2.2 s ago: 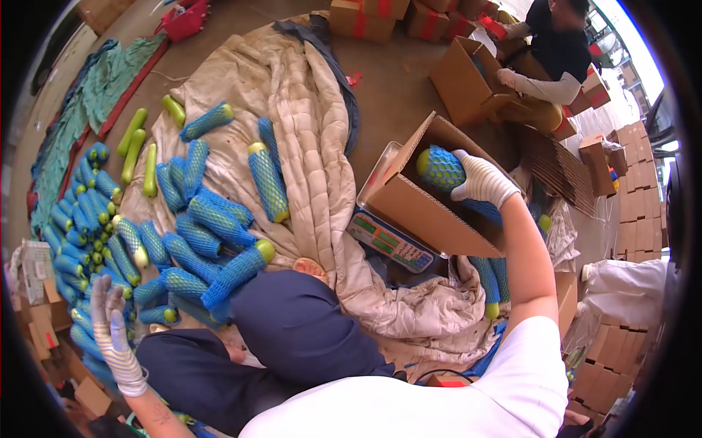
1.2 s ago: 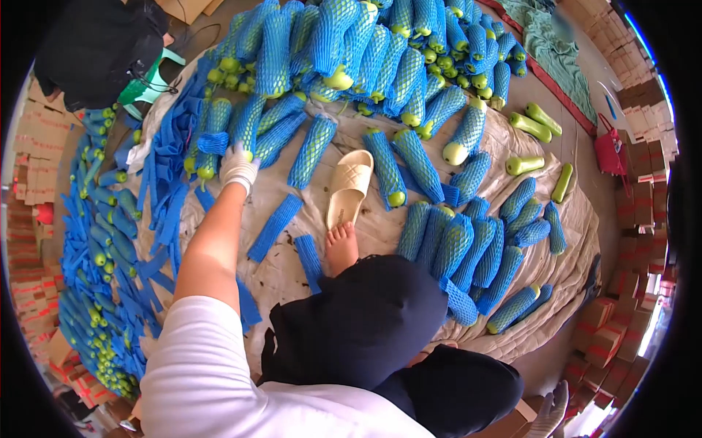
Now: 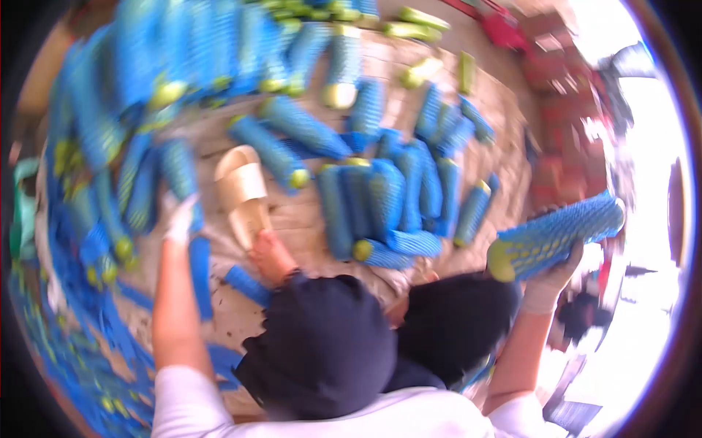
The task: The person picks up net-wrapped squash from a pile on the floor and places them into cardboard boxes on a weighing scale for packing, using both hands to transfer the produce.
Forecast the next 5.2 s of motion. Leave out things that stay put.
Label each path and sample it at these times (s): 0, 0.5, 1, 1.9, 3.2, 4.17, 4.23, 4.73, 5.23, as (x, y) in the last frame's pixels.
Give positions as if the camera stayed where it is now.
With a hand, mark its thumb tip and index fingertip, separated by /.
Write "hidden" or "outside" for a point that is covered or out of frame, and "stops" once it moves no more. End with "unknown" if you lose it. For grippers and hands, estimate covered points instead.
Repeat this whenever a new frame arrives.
open cardboard box with red tape: (522, 319) (522, 319) (522, 319) (522, 319) (544, 304) (533, 313) (535, 313) (536, 311) (515, 310)
squash in blue net: (554, 235) (563, 326) hidden hidden hidden hidden hidden hidden hidden
squash in blue net: hidden hidden (579, 308) (533, 317) hidden hidden hidden hidden hidden
left hand: (196, 197)/(185, 185) (154, 276)/(160, 251) (569, 352)/(554, 283) (547, 317)/(550, 284) (528, 261)/(526, 230) (481, 281)/(484, 256) (477, 283)/(480, 258) (460, 283)/(460, 261) (443, 271)/(445, 251)
right hand: (584, 241)/(564, 206) (543, 331)/(554, 327) (532, 316)/(533, 310) (525, 327)/(537, 318) (554, 313)/(555, 310) (542, 310)/(537, 304) (541, 305)/(536, 299) (521, 294)/(519, 284) (504, 319)/(504, 312)

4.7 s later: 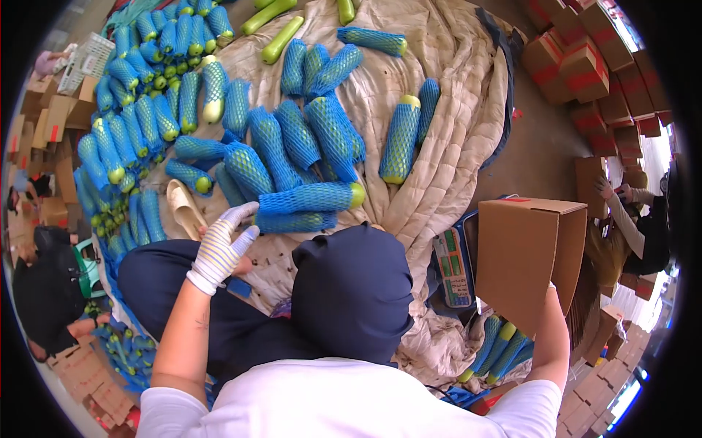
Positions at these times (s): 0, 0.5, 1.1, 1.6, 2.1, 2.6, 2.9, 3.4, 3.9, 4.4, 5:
large squash in blue net: hidden hidden (546, 253) (536, 236) (564, 264) (358, 135) (197, 151) (176, 140) (178, 147) (161, 166) (171, 160)
squash in blue net: (329, 137) (329, 137) (329, 137) (329, 137) (329, 137) (329, 137) (329, 137) (367, 123) (362, 120) stops
squash in blue net: (348, 131) (348, 131) (348, 131) (348, 131) (348, 131) (348, 131) (348, 131) (348, 131) (337, 133) (424, 191) (385, 146)
left hand: (255, 231)/(254, 207) (252, 222)/(257, 200) (262, 220)/(267, 198) (281, 229)/(285, 205) (280, 225)/(282, 202) (359, 144)/(377, 126) (164, 130)/(205, 123) (140, 116)/(186, 114) (140, 132)/(188, 121) (121, 149)/(173, 132) (130, 143)/(183, 130)
right hand: (496, 230)/(492, 215) (524, 271)/(525, 260) (537, 278)/(541, 264) (527, 253)/(541, 239) (559, 266)/(570, 253) (413, 136)/(421, 112) (359, 145)/(367, 135) (363, 135)/(376, 112) (325, 139)/(348, 120) (426, 196)/(410, 182) (332, 149)/(350, 117)

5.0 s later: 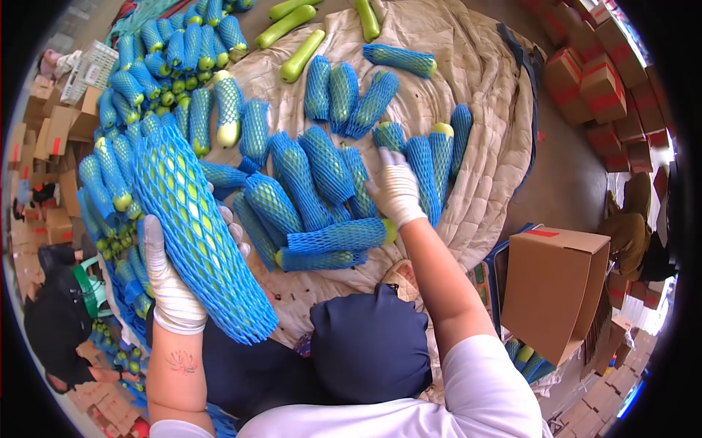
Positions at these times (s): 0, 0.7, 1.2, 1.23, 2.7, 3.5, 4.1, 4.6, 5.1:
large squash in blue net: (200, 230) (178, 238) (198, 258) (201, 256) (232, 246) (229, 238) (194, 229) (187, 192) (189, 197)
squash in blue net: (327, 164) (417, 216) (578, 296) (574, 291) hidden hidden (554, 264) (418, 184) (418, 184)
left hand: (140, 213)/(208, 186) (127, 228)/(187, 189) (148, 236)/(202, 219) (152, 234)/(205, 219) (196, 222)/(239, 219) (192, 216)/(231, 204) (143, 206)/(197, 192) (148, 179)/(186, 169) (150, 180)/(183, 180)
right hand: (369, 187)/(389, 152) (454, 255)/(418, 217) (572, 320)/(596, 301) (568, 316)/(592, 298) (553, 285)/(550, 281) (559, 291)/(559, 286) (560, 301)/(561, 259) (419, 73)/(424, 54) (410, 80)/(415, 58)

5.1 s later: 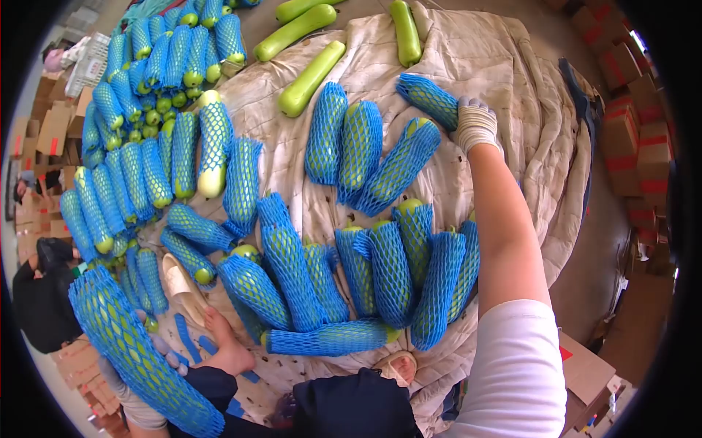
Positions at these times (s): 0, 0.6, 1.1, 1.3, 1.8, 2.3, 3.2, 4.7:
open cardboard box with red tape: (584, 378) (584, 378) (584, 378) outside (562, 428) (616, 350) hidden (601, 326)
large squash in blue net: (143, 350) (130, 403) (149, 420) (139, 396) (148, 430) outside hidden outside
left hand: (95, 348)/(134, 313) (87, 401)/(116, 361) (107, 415)/(134, 400) (98, 392)/(124, 374) (109, 434)/(124, 409) unknown

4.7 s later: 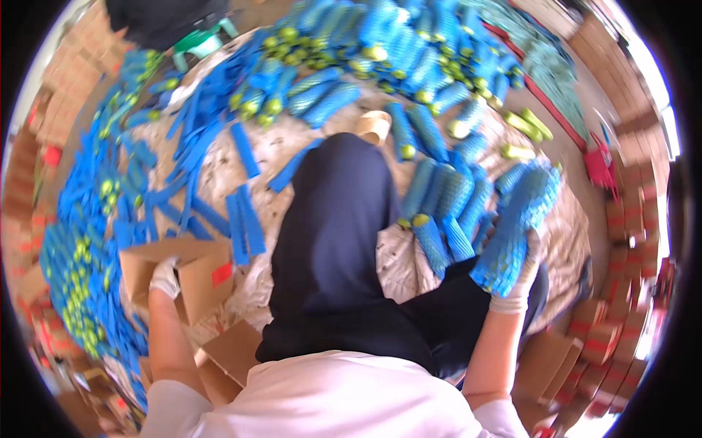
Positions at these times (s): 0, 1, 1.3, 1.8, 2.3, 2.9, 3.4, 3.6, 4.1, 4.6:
open cardboard box with red tape: (179, 276) (182, 142) (260, 28) (554, 139) (534, 398) (491, 410) stops
large squash in blue net: (518, 228) (515, 222) (478, 232) hidden hidden hidden hidden hidden hidden hidden
squash in blue net: hidden (377, 21) (377, 21) (377, 21) (377, 21) (377, 21) (377, 21) (377, 21) (401, 34) (452, 172)
left hand: (172, 253)/(179, 254) (180, 221)/(175, 202) (198, 131)/(195, 108) (498, 159)/(515, 157) (454, 104)/(468, 89) (319, 183)/(324, 173) (370, 102)/(366, 84) (380, 51)/(368, 30) (400, 39)/(389, 30) (395, 42)/(381, 17)
right hand: (537, 230)/(504, 216) (514, 222)/(508, 214) (475, 225)/(483, 233) (583, 219)/(611, 190) (543, 396)/(546, 392) (544, 388)/(562, 379) (500, 195)/(507, 165) (467, 150)/(469, 130) (427, 50)/(425, 52) (446, 179)/(468, 170)

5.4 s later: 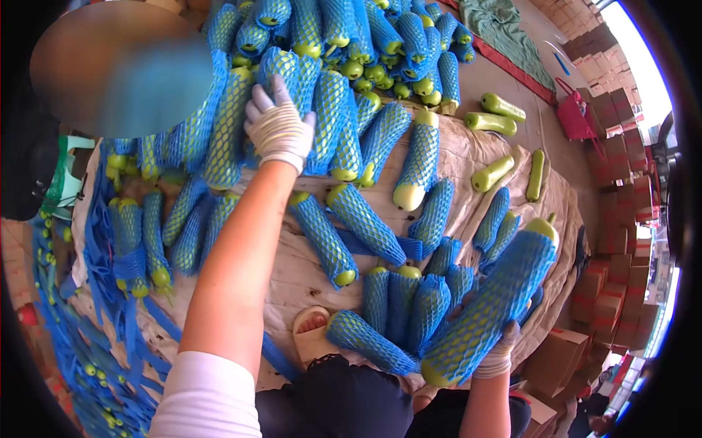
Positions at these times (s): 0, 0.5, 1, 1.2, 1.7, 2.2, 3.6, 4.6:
squash in blue net: (490, 304) hidden (527, 436) (520, 423) (504, 417) hidden hidden hidden
squash in blue net: (276, 99) (249, 135) hidden hidden (601, 381) outside hidden hidden
squash in blue net: (305, 93) hidden hidden hidden hidden hidden (300, 112) (346, 174)
left hand: (302, 118)/(264, 80) (223, 148)/(244, 130) (571, 418)/(576, 367) (605, 404)/(603, 369) (612, 387)/(608, 364) (598, 414)/(603, 385) (308, 82)/(283, 99) (338, 190)/(316, 139)

